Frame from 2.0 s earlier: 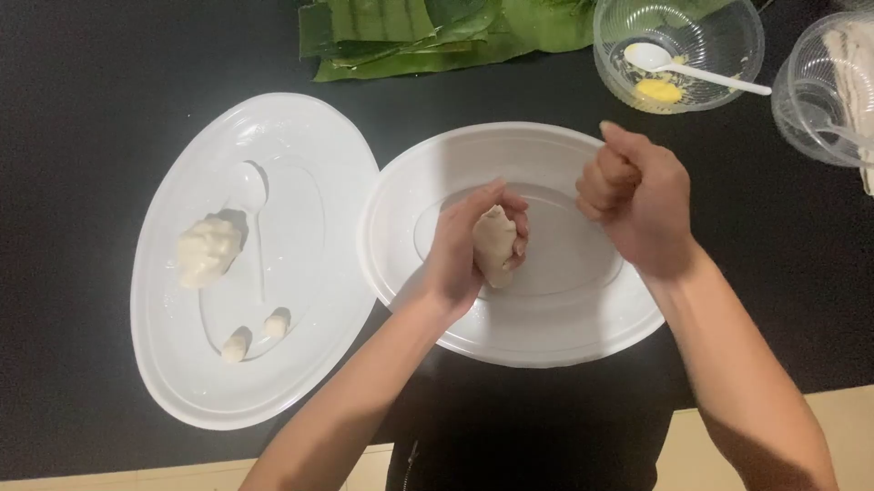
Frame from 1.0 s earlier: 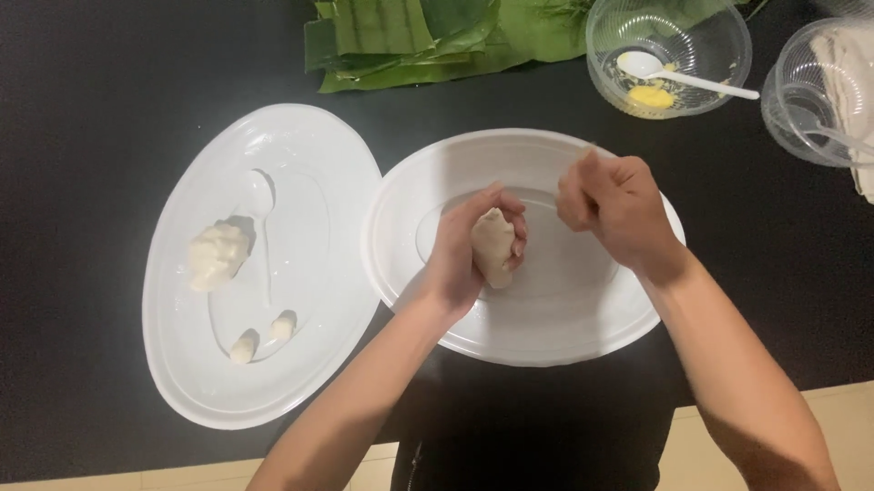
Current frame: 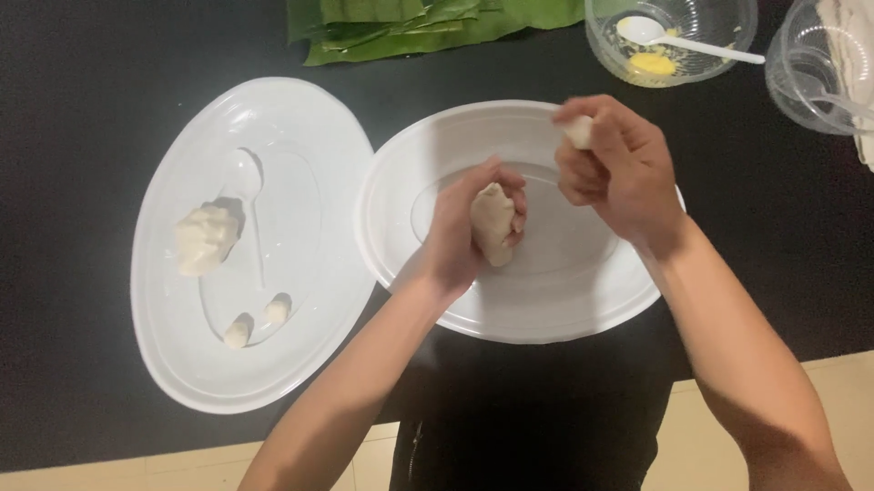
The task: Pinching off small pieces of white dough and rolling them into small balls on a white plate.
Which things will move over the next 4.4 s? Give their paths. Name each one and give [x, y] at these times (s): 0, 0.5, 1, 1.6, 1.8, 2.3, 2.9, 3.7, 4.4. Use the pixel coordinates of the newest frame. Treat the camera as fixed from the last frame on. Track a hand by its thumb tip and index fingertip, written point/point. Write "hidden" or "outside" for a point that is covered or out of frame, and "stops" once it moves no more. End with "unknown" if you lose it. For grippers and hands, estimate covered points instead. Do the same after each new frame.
large oblong lump of white dough: [492, 224] [499, 218] [495, 195] [493, 194] [495, 199] [501, 215] [506, 212] [499, 220] [524, 222]
small white dough ball: [579, 131] [436, 223] [329, 292] stops
left hand: [497, 159]/[520, 190] [499, 163]/[523, 188] [506, 188]/[498, 158] [517, 189]/[509, 159] [536, 197]/[522, 173] [539, 220]/[512, 146] [561, 212]/[555, 197] [547, 210]/[527, 245] [540, 241]/[526, 242]
right hand: [603, 122]/[554, 127] [546, 140]/[526, 178] [294, 318]/[289, 303] [261, 341]/[247, 287] [294, 264]/[297, 242] [488, 211]/[483, 191] [506, 193]/[501, 178] [502, 220]/[491, 201] [481, 233]/[543, 218]

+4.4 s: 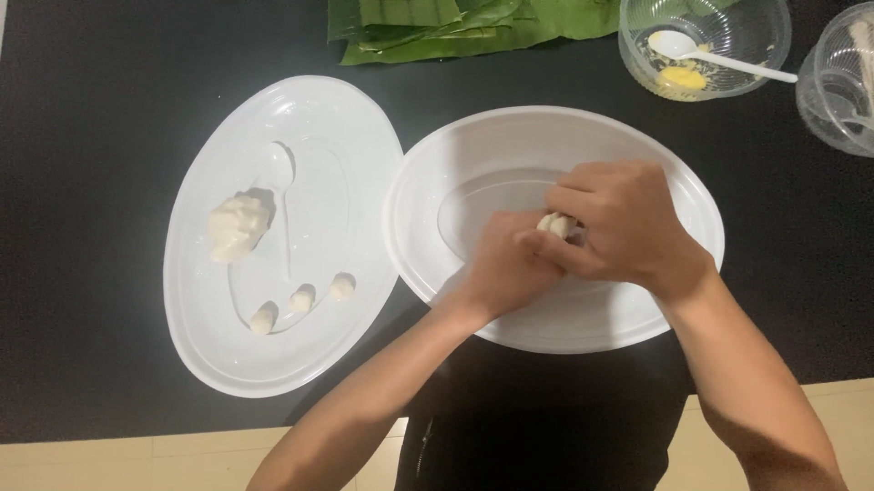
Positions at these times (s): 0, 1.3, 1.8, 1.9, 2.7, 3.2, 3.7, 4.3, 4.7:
large oblong lump of white dough: [549, 228] [533, 221] [478, 195] [480, 196] [465, 179] [461, 180] [471, 179] stops
small white dough ball: [563, 225] [625, 154] hidden hidden hidden [539, 194] [629, 170] [639, 147] [646, 132]
left hand: [564, 247]/[550, 248] [593, 217]/[560, 240] [452, 141]/[494, 190] [456, 141]/[496, 190] [383, 158]/[472, 153] [381, 157]/[469, 152] [445, 134]/[483, 161] stops
right hand: [509, 237]/[570, 225] [636, 104]/[594, 163] [652, 93]/[678, 160] [657, 94]/[657, 163] [529, 223]/[540, 215] [548, 196]/[538, 191] [632, 118]/[626, 188] [651, 99]/[669, 178] [653, 102]/[637, 150]

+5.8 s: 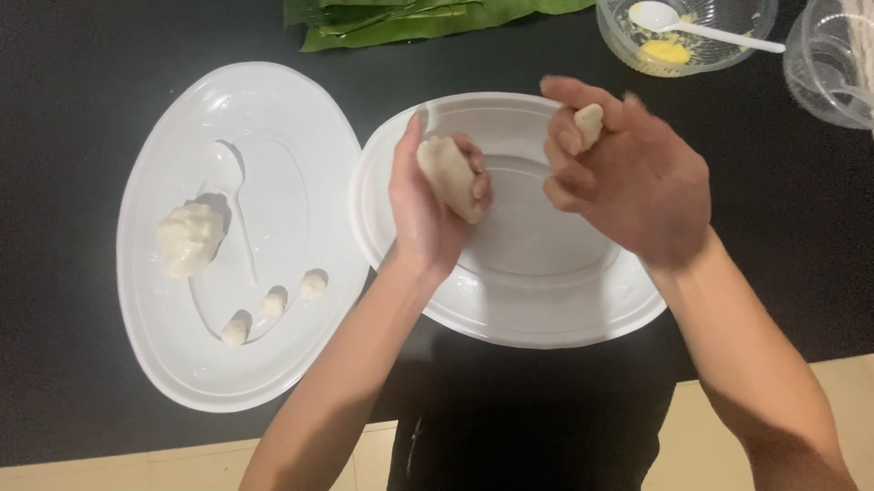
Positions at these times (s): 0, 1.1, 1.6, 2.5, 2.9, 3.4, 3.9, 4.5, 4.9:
large oblong lump of white dough: [451, 176] [502, 208] [499, 210] [482, 221] [483, 218] [487, 206] [472, 211] [454, 217] [436, 222]
small white dough ball: [587, 127] [530, 170] [537, 158] [577, 131] [574, 138] [608, 116] [487, 208] [361, 303] [286, 360]
left hand: [419, 115]/[465, 151] [526, 174]/[531, 223] [507, 165]/[529, 222] [537, 188]/[504, 249] [505, 177]/[516, 229] [525, 186]/[532, 230] [505, 195]/[501, 201] [456, 204]/[493, 247] [439, 209]/[472, 255]
right hand: [626, 101]/[549, 89] [526, 174]/[513, 163] [529, 164]/[526, 156] [581, 113]/[584, 146] [567, 139]/[544, 131] [589, 134]/[575, 105] [355, 271]/[344, 261] [223, 387]/[208, 373] [224, 385]/[207, 382]

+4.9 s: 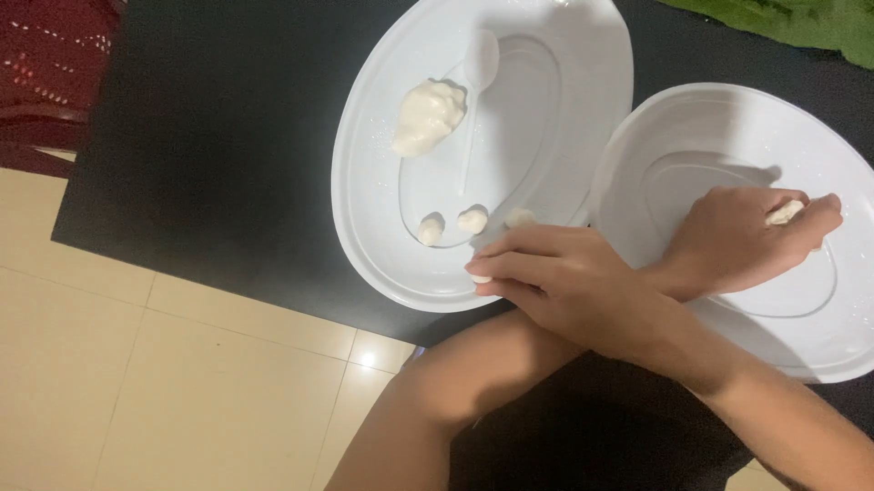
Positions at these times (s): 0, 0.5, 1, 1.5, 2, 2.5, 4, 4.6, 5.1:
large oblong lump of white dough: [784, 214] [783, 214] [784, 215] [788, 211] [807, 215] [830, 220] hidden [824, 217] [828, 223]
small white dough ball: [519, 218] [519, 216] [519, 214] [520, 212] [715, 242] [863, 236] hidden outside outside
small white dough ball: [481, 277] [478, 267] [476, 257] stops
left hand: [828, 204]/[797, 261] [829, 206]/[798, 262] [827, 206]/[802, 260] [831, 202]/[841, 186] [813, 214]/[822, 212] outside/[849, 233] outside/[862, 262] outside/[855, 229] outside/[844, 231]
right hand: [483, 280]/[474, 270] [478, 274]/[470, 256] [527, 244]/[491, 185] [520, 217]/[531, 209] [743, 241]/[736, 237] outside [865, 244]/[859, 225] outside outside

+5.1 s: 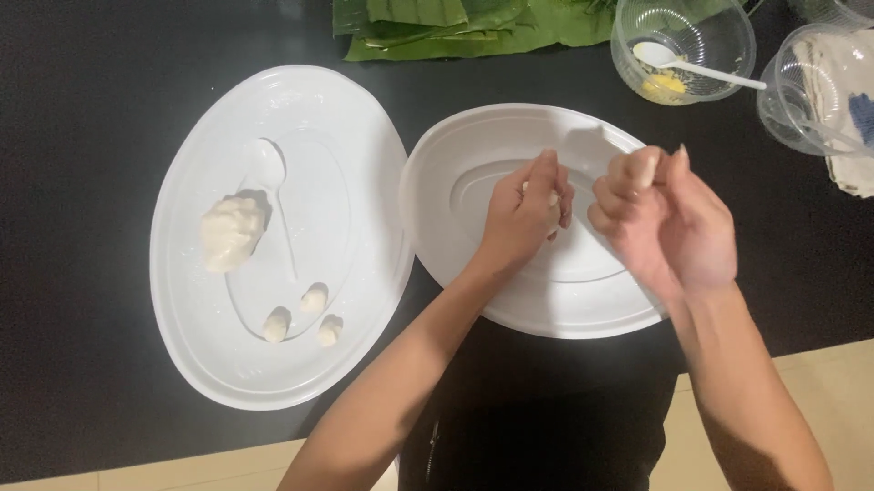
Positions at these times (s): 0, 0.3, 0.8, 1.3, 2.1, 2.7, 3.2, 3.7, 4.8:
large oblong lump of white dough: [546, 200] [546, 200] [522, 200] [498, 200] [510, 193] [530, 200] [549, 206] [554, 206] [526, 191]
small white dough ball: [313, 300] [313, 300] [313, 300] [313, 300] [306, 302] [448, 249] [614, 195] [602, 195] [585, 214]
small white dough ball: [645, 169] [634, 206] [467, 265] [335, 300] [343, 296] stops
left hand: [552, 152]/[561, 202] [545, 150]/[562, 195] [488, 225]/[497, 210] [507, 173]/[529, 218] [521, 168]/[552, 200] [512, 143]/[513, 197] [551, 148]/[572, 186] [587, 177]/[609, 199] [547, 164]/[566, 189]
right hand: [673, 149]/[640, 178] [666, 203]/[604, 212] [412, 292]/[407, 277] [294, 314]/[298, 311] [270, 316]/[286, 303] [408, 275]/[398, 249] [594, 207]/[595, 190] [606, 198]/[601, 185] [552, 217]/[551, 221]

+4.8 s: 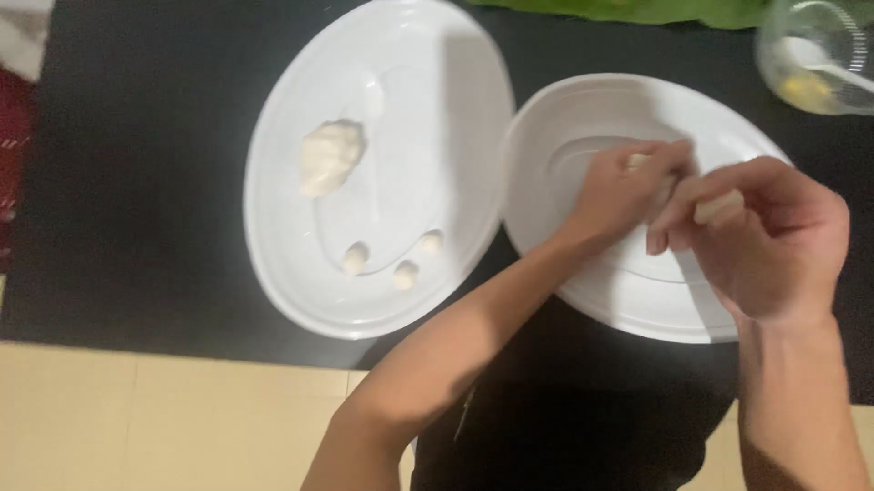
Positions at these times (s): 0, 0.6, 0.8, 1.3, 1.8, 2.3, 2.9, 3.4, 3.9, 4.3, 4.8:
large oblong lump of white dough: [647, 173] [652, 197] [660, 198] [635, 205] [655, 201] [676, 198] hidden hidden [691, 203] [665, 191] [635, 177]
small white dough ball: [354, 259] [354, 259] [354, 259] [353, 266] [536, 228] [728, 206] [710, 191] [712, 191] [765, 186] [734, 232] [418, 216]
small white dough ball: [718, 207] [392, 241] stops
left hand: [684, 146]/[695, 178] [663, 161]/[676, 182] [667, 157]/[705, 170] [650, 131]/[653, 203] [657, 173]/[653, 165] [706, 118]/[691, 201] [739, 153]/[710, 228] [738, 157]/[708, 228] [714, 141]/[710, 211] [701, 154]/[681, 200] [666, 147]/[668, 214]
right hand: [707, 200]/[695, 206] [375, 262]/[348, 231] [353, 258]/[359, 260] [332, 272]/[345, 266] [529, 249]/[483, 224] [715, 221]/[771, 163] [733, 196]/[731, 165] [720, 204]/[734, 173] [764, 190]/[777, 168] [752, 237]/[720, 255] [400, 209]/[339, 226]

